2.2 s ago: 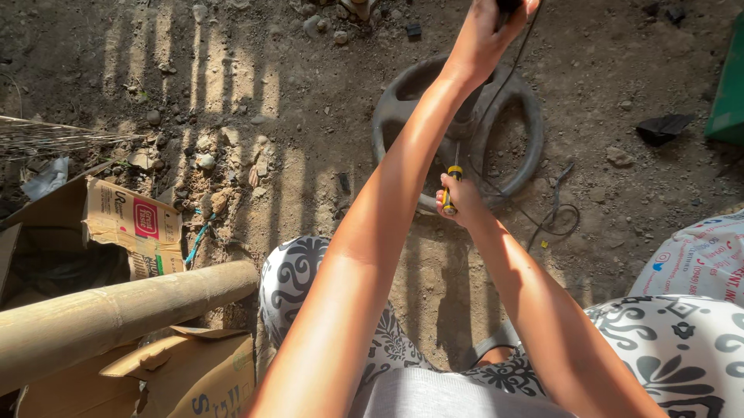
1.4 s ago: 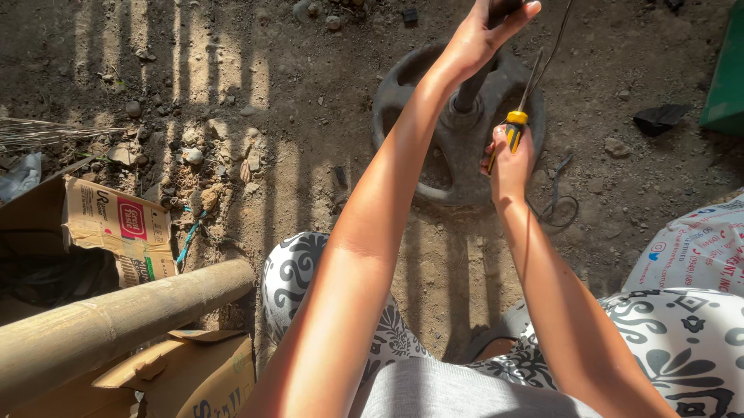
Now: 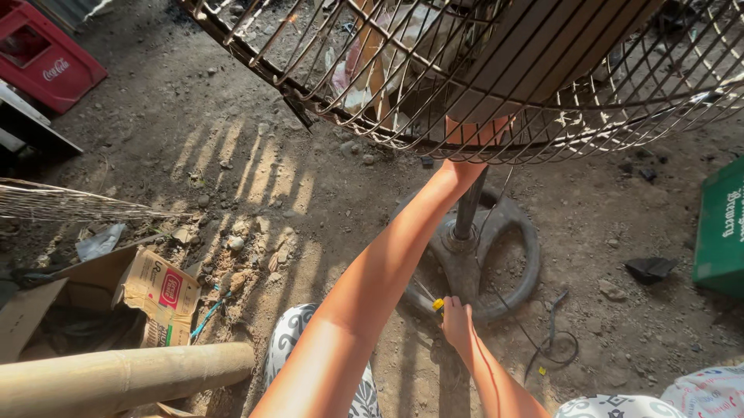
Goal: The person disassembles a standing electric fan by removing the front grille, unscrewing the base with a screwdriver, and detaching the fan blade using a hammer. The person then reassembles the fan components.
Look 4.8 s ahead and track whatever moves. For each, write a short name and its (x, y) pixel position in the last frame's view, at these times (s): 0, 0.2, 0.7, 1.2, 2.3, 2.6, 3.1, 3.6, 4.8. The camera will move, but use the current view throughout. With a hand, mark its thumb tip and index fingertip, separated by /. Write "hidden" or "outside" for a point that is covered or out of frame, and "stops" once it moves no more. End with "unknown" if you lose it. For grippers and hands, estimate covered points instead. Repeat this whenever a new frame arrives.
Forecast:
yellow and black screwdriver: (437, 304) (438, 301) (487, 155) (478, 5) hidden hidden outside hidden outside
standing electric fan: (477, 157) (487, 136) (429, 95) (431, 63) outside outside hidden outside outside
round wire front grille: (511, 58) (528, 26) outside outside outside outside hidden hidden hidden
dark fan blade: (546, 46) (574, 11) outside outside outside outside hidden outside hidden
left hand: (510, 113)/(511, 105) (518, 101)/(517, 99) (436, 66)/(446, 75) (420, 67)/(431, 50) unknown
right hand: (439, 322)/(444, 299) (436, 317)/(443, 295) (467, 155)/(477, 146) outside (419, 78)/(438, 39) (479, 40)/(494, 27) outside unknown

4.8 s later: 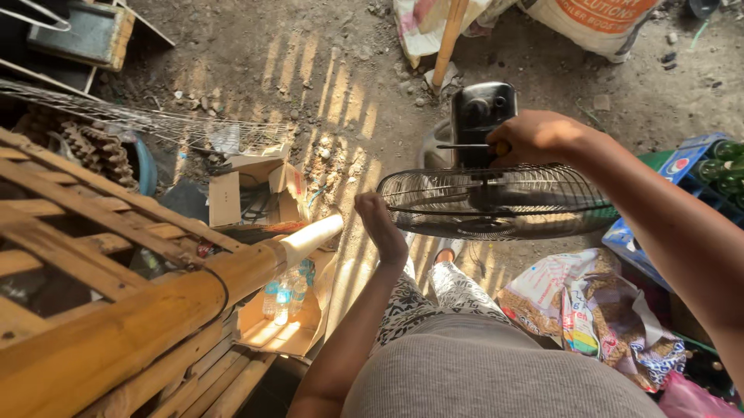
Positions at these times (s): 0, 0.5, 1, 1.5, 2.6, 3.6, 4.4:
yellow and black screwdriver: (494, 146) (544, 123) (594, 210) (564, 227) (610, 192) (600, 215) (609, 167)
standing electric fan: (482, 157) (479, 155) (484, 161) (486, 170) (469, 150) (466, 148) (484, 132)
round wire front grille: (488, 221) (478, 215) (469, 222) (479, 225) (468, 203) (458, 206) (492, 186)
dark fan blade: (486, 200) (468, 196) (470, 202) (479, 208) (463, 188) (460, 188) (486, 168)
left hand: (381, 199)/(385, 205) (412, 180)/(407, 163) (421, 187)/(417, 162) (424, 194)/(408, 160) (358, 162)/(361, 161) (349, 163)/(348, 172) (524, 177)/(502, 131)
right hand: (495, 169)/(500, 152) (527, 137)/(526, 131) (556, 211)/(568, 201) (549, 213)/(559, 208) (594, 188)/(600, 183) (593, 198)/(592, 197) (608, 146)/(608, 152)

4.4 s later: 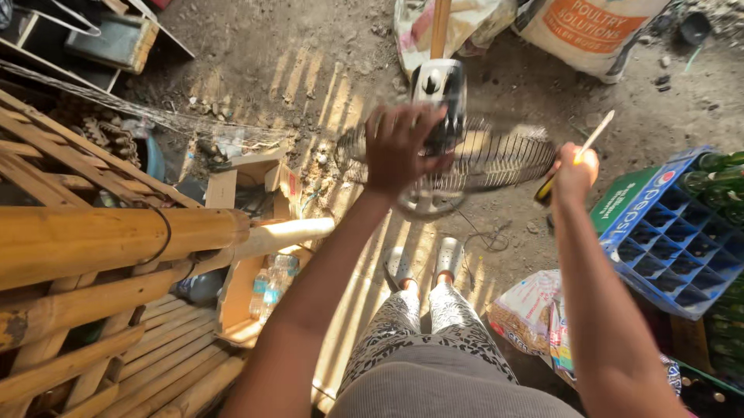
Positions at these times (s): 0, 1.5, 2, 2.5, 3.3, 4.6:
yellow and black screwdriver: (570, 165) (444, 201) (401, 170) (463, 228) (481, 250) (574, 247)
standing electric fan: (439, 122) (468, 79) (467, 84) (508, 81) (514, 115) (521, 126)
round wire front grille: (448, 174) (476, 96) (488, 89) (488, 147) (479, 179) (492, 190)
dark fan blade: (442, 157) (459, 84) (467, 82) (498, 111) (499, 149) (502, 161)
right hand: (567, 143)/(568, 150) (463, 174)/(447, 174) (427, 153)/(413, 151) (489, 200)/(484, 199) (494, 230)/(500, 223) (604, 209)/(599, 208)

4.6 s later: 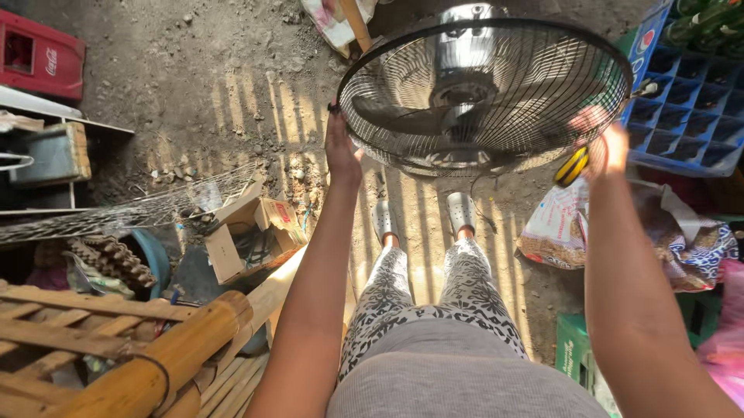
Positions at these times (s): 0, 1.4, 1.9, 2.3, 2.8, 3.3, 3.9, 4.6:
yellow and black screwdriver: (574, 164) (508, 193) (567, 162) (575, 169) (611, 153) (527, 160) (518, 232) (568, 306)
standing electric fan: (465, 75) (457, 87) (454, 82) (447, 93) (454, 68) stops
round wire front grille: (467, 145) (459, 150) (457, 141) (448, 166) (472, 137) (435, 181) (418, 232) (488, 246)
dark fan blade: (462, 120) (453, 127) (460, 121) (452, 134) (461, 113) stops
left hand: (339, 117)/(334, 108) (357, 150)/(377, 149) (361, 164)/(374, 152) (351, 184)/(359, 177) (361, 156)/(371, 148) (293, 241)/(306, 215) (300, 225)/(315, 222) (398, 217)/(395, 219)
right hand: (590, 111)/(585, 112) (518, 161)/(521, 157) (577, 133)/(574, 120) (597, 123)/(588, 124) (647, 104)/(639, 104) (526, 111)/(506, 120) (498, 179)/(487, 177) (610, 277)/(575, 273)

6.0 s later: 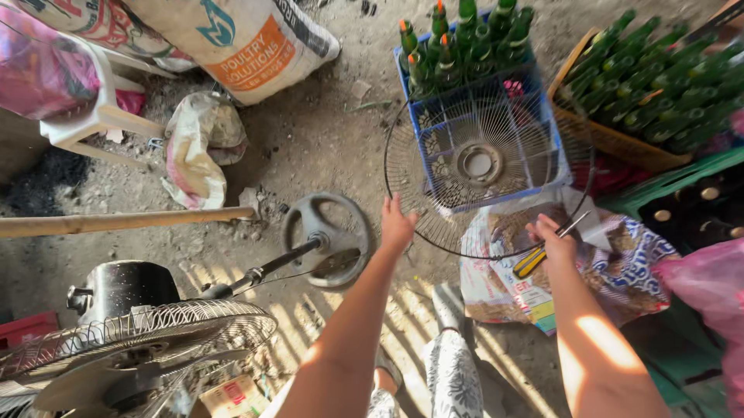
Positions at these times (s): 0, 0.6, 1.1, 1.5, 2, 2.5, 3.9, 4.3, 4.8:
yellow and black screwdriver: (539, 254) (512, 273) (459, 182) (429, 158) stops
standing electric fan: (163, 308) (163, 308) (163, 308) (163, 308) (163, 308) (163, 308) (166, 299) (184, 291) (179, 285)
dark fan blade: (128, 383) (128, 383) (128, 383) (128, 383) (147, 369) (151, 353) (136, 371) (156, 360) (153, 354)
left hand: (416, 216)/(394, 196) (428, 307)/(427, 288) (378, 339)/(376, 324) (283, 367)/(287, 350) (179, 348)/(179, 350) (203, 318)/(210, 317) (179, 352)/(189, 338) (218, 342)/(228, 330) (191, 344)/(186, 357)
right hand: (538, 217)/(538, 210) (512, 236)/(516, 235) (460, 172)/(482, 166) (339, 278)/(337, 270) (191, 347)/(198, 359) (188, 343)/(192, 352) (204, 346)/(213, 353) (202, 343)/(213, 355) (217, 324)/(228, 330)

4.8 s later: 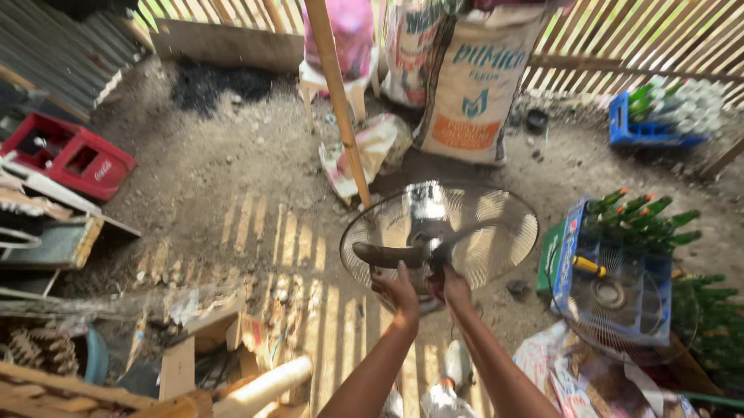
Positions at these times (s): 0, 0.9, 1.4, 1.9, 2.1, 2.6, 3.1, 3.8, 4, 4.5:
left hand: (404, 265)/(377, 271) (420, 259)/(393, 238) (434, 267)/(416, 250) (442, 278)/(418, 261) (442, 280)/(419, 261) (447, 289)/(436, 286) (444, 301)/(430, 280) (439, 283)/(431, 280) (439, 285)/(433, 278) (431, 282)/(426, 275)

